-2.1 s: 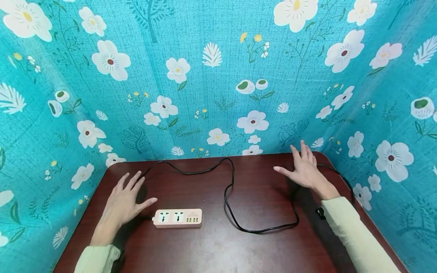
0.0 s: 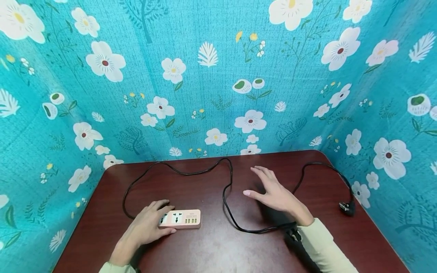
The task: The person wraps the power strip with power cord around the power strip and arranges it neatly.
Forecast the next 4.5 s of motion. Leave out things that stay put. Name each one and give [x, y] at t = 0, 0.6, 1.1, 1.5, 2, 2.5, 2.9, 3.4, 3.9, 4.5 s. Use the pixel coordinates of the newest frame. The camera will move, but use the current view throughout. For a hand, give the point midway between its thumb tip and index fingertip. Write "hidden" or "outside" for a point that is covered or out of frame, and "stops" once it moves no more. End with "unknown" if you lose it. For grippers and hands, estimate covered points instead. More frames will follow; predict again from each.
pink power strip with black cord: [176, 219] [179, 215] [187, 212] [199, 209] [211, 210] [218, 213] [222, 216] [225, 219] [226, 220] [233, 210]
left hand: [178, 219] [181, 217] [187, 215] [198, 214] [209, 214] [216, 217] [221, 219] [224, 223] [224, 220] [205, 208]
right hand: [252, 180] [248, 185] [245, 189] [240, 195] [232, 206] [224, 216] [227, 218] [229, 224] [227, 226] [232, 215]

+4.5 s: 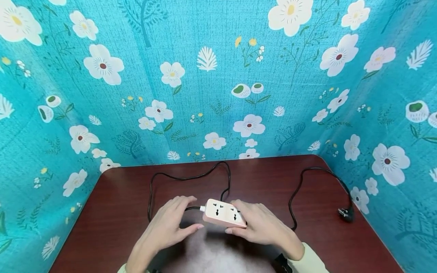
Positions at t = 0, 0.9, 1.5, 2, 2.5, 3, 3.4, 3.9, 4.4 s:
pink power strip with black cord: [231, 215] [243, 203] [248, 194] [245, 196] [241, 196] [236, 196] [232, 195] [234, 194] [236, 195]
left hand: [203, 213] [181, 195] [175, 201] [179, 194] [192, 198] [205, 205] [212, 211] [223, 223] [228, 229]
right hand: [231, 220] [243, 207] [250, 199] [247, 200] [243, 202] [237, 202] [234, 202] [235, 200] [238, 200]

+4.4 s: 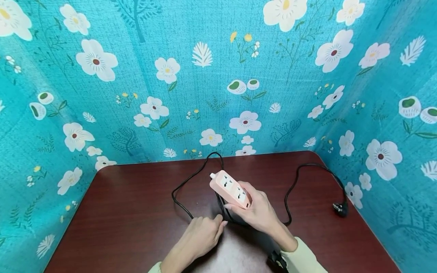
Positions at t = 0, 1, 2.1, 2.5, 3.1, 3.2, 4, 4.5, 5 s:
pink power strip with black cord: [232, 191] [231, 191] [229, 198] [227, 201] [227, 206] [229, 207] [227, 217] [226, 221] [224, 227]
left hand: [224, 225] [230, 233] [229, 235] [230, 236] [225, 239] [225, 239] [222, 227] [219, 218] [219, 215]
right hand: [234, 196] [236, 195] [236, 199] [235, 200] [234, 207] [235, 208] [231, 217] [230, 222] [227, 228]

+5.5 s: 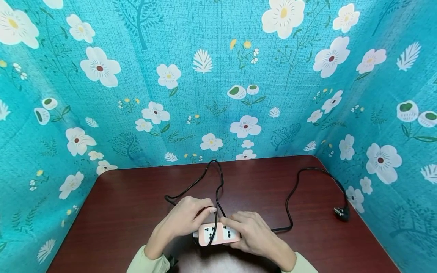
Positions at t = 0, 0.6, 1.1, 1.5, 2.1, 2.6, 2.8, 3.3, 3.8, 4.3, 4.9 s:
pink power strip with black cord: [223, 233] [222, 231] [222, 230] [222, 227] [225, 214] [228, 209] [228, 209] [232, 201] stops
right hand: [227, 234] [224, 231] [224, 229] [225, 225] [229, 217] [232, 213] [233, 213] [239, 207] [238, 201] stops

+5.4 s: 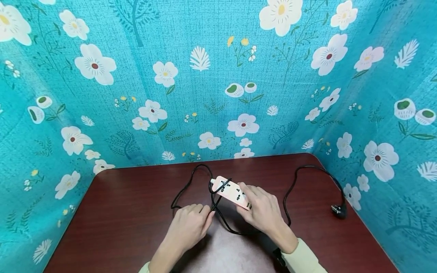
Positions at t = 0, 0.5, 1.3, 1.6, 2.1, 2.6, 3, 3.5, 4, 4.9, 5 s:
pink power strip with black cord: [234, 193] [238, 190] [232, 198] [230, 203] [228, 213] [227, 220] [225, 230] [220, 242] [217, 239] [229, 212] [230, 208]
left hand: [211, 216] [212, 211] [213, 208] [214, 209] [216, 217] [217, 223] [217, 229] [214, 232] [213, 223] [217, 217] [216, 218]
right hand: [242, 195] [247, 193] [243, 201] [240, 206] [237, 216] [235, 223] [233, 231] [227, 242] [225, 240] [232, 216] [233, 213]

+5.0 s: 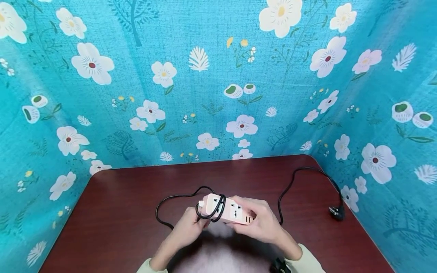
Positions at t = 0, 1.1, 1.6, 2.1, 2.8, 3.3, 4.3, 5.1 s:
pink power strip with black cord: [229, 210] [229, 202] [227, 203] [224, 202] [236, 191] [244, 188] [238, 194] [228, 213]
left hand: [214, 220] [219, 223] [220, 222] [219, 222] [216, 221] [212, 222] [212, 214] [213, 206]
right hand: [231, 215] [234, 206] [235, 204] [232, 203] [243, 194] [252, 191] [247, 197] [237, 214]

